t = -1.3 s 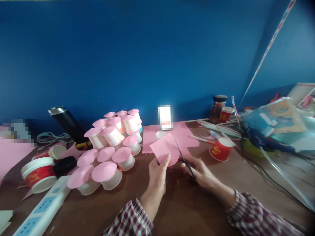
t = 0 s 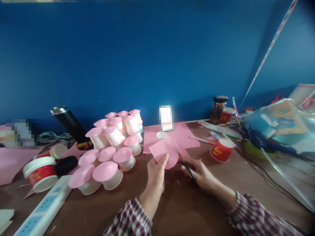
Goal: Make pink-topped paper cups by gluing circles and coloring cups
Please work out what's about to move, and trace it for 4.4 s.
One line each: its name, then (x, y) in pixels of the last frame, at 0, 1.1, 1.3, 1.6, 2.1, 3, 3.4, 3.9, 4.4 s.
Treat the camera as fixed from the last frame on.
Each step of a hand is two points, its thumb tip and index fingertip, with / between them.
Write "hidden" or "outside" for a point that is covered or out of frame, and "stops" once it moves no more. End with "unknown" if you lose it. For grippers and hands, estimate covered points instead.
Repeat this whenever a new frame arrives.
right hand: (180, 169)/(176, 164) (182, 168)/(183, 170) (182, 168)/(184, 171) (182, 169)/(179, 167) (182, 169)/(176, 162) (183, 169)/(180, 166) (183, 169)/(180, 167) (183, 169)/(178, 164) (183, 169)/(177, 163)

